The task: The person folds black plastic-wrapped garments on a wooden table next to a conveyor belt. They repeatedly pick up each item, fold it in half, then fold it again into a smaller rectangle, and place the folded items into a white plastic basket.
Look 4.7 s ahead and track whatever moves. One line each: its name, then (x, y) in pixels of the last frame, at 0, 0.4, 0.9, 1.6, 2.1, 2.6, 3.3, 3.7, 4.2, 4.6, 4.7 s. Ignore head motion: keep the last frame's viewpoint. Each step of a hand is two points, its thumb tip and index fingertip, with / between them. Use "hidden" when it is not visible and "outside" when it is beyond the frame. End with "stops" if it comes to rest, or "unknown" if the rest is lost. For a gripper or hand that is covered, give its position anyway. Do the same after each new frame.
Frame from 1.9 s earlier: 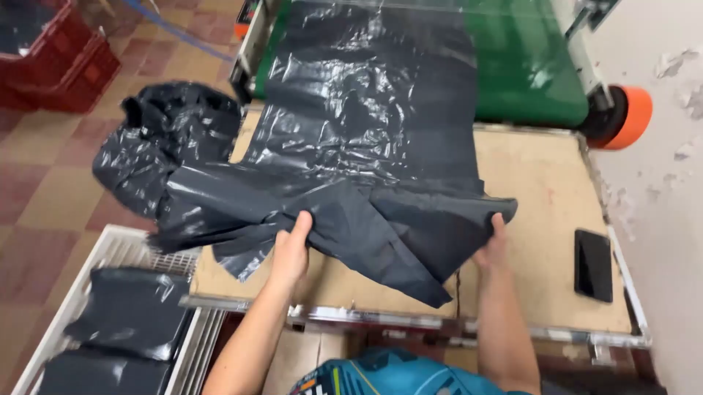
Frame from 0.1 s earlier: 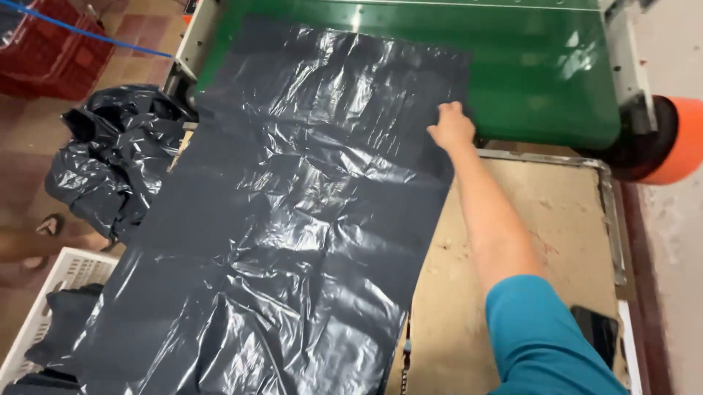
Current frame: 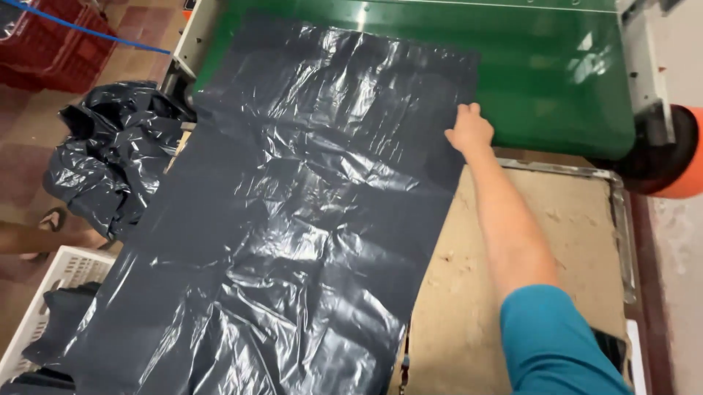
stack of black plastic bags: (297, 219) (308, 199) (294, 199) (338, 177) (323, 171) (327, 179) (270, 240) (257, 256) (248, 277) (246, 299) (250, 299)
right hand: (448, 132)/(460, 110) (459, 123)/(461, 116) (442, 92)/(443, 89) (445, 98)/(450, 101) (453, 76)/(463, 70) (391, 114)/(400, 84) (293, 337)/(285, 311) (318, 365)/(323, 344) outside outside outside

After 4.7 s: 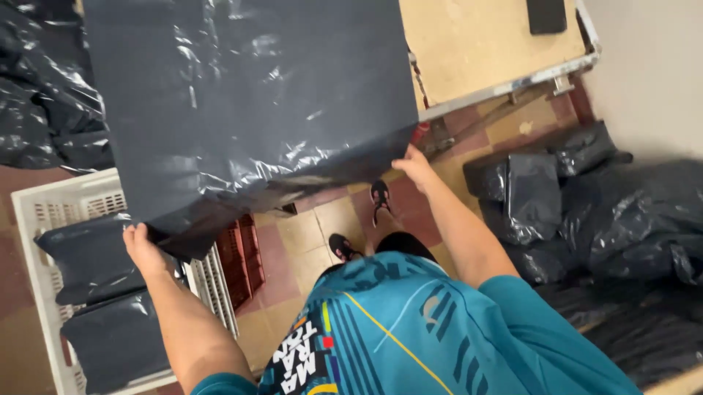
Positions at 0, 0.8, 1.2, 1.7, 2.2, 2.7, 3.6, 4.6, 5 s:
stack of black plastic bags: (258, 88) (258, 75) (265, 84) (277, 18) outside outside (280, 30) (281, 12) (283, 30)
left hand: (143, 220)/(134, 218) (158, 222)/(146, 227) (177, 215)/(174, 216) (49, 69)/(91, 71) (180, 111)/(162, 131) (157, 116)/(159, 122) (199, 167)/(186, 177) (305, 30)/outside (302, 10)/outside
right hand: (392, 164)/(393, 146) (381, 183)/(389, 171) (408, 214)/(407, 200) (548, 29)/(518, 35) (429, 31)/(453, 48) (428, 13)/(434, 16) (445, 73)/(453, 65) (320, 40)/(310, 10) outside

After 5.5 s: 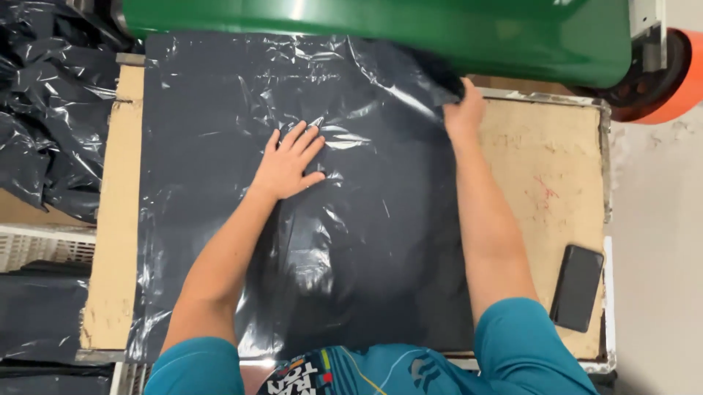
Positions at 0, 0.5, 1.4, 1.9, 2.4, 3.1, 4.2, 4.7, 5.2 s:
stack of black plastic bags: (302, 197) (317, 232) (317, 232) (309, 260) (315, 257) (331, 264) (387, 264) (377, 262) (379, 286)
left hand: (323, 177)/(318, 138) (190, 178)/(187, 162) (156, 153)/(155, 154) (194, 329)/(194, 313) (236, 304)/(204, 271) (220, 274)/(184, 237) (296, 265)/(301, 266) (314, 259)/(301, 260) (366, 299)/(359, 285)
right hand: (447, 99)/(457, 83) (460, 193)/(450, 186) (475, 156)/(472, 159) (433, 325)/(431, 325) (376, 295)/(405, 264) (417, 240)/(454, 221) (380, 333)/(365, 326) (381, 332)/(372, 340) (431, 307)/(453, 279)

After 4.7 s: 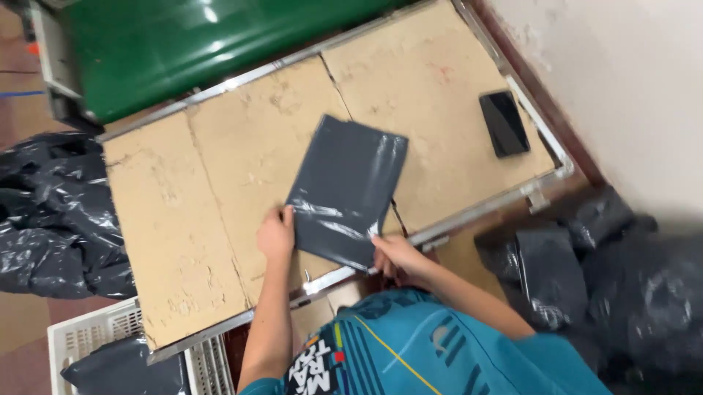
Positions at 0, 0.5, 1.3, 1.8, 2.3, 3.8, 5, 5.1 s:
stack of black plastic bags: (346, 192) (351, 201) outside (97, 392) (119, 384) stops
stack of black plastic bags: hidden hidden hidden hidden (172, 66) (262, 258) (248, 150) (250, 149)
left hand: (289, 206)/(282, 215) (319, 187)/(311, 182) outside outside outside outside/(196, 391) (186, 293)/(174, 305) (190, 290)/(177, 305)
right hand: (371, 237)/(372, 252) (393, 191)/(402, 165) (179, 353)/(151, 335) (169, 176)/(217, 160) (221, 81)/(216, 83) (441, 309)/(475, 246) (430, 140)/(424, 139) (425, 150)/(421, 147)

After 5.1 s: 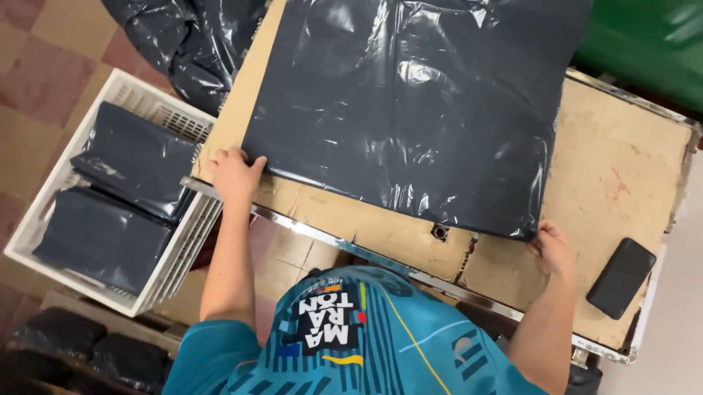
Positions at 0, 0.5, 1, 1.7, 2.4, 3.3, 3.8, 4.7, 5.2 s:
stack of black plastic bags: (412, 99) (407, 106) (418, 101) (420, 121) (414, 123) (408, 130) (411, 128) (397, 142) (403, 150)
left hand: (263, 160)/(244, 162) (246, 160)/(241, 163) (256, 160)/(248, 162) (261, 164)/(253, 160) (248, 161)/(248, 159) (351, 155)/(340, 121) (403, 78)/(394, 47) (314, 55)/(312, 37) (345, 50)/(345, 26)
right hand: (533, 232)/(534, 229) (534, 227)/(539, 216) (513, 241)/(525, 235) (519, 262)/(527, 264) (500, 274)/(511, 266) (462, 191)/(492, 175) (548, 70)/(586, 70) (537, 139)/(534, 140) (556, 160)/(540, 159)

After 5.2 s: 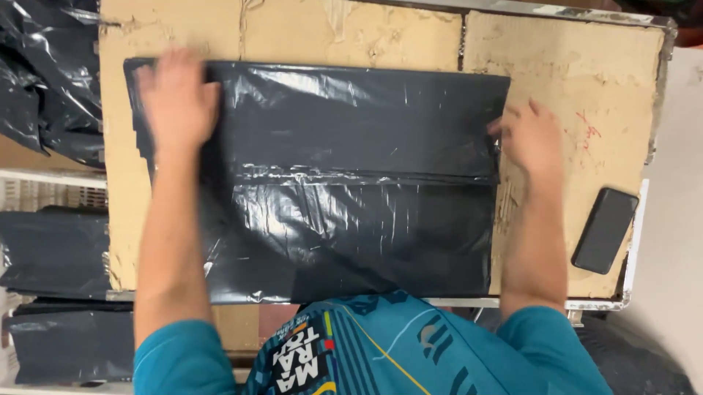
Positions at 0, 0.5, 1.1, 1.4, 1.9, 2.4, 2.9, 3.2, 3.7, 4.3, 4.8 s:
stack of black plastic bags: (330, 181) (324, 185) (317, 216) (319, 211) (325, 213) (332, 211) (333, 207) (325, 254) (403, 228) (413, 242) (415, 233)
left hand: (212, 86)/(197, 55) (215, 102)/(199, 67) (129, 208)/(133, 204) (199, 273)/(197, 262) (253, 242)/(230, 210) (303, 192)/(286, 150) (240, 263)/(240, 246) (277, 333)/(268, 323) (312, 222)/(315, 228) (329, 240)/(312, 238) (395, 196)/(375, 174)
right hand: (509, 130)/(491, 133) (443, 101)/(449, 71) (517, 211)/(512, 215) (462, 266)/(457, 266) (388, 235)/(411, 202) (380, 184)/(404, 152) (305, 268)/(301, 234) (276, 321)/(285, 299) (392, 284)/(389, 271) (391, 317)/(407, 328) (382, 301)/(387, 270)

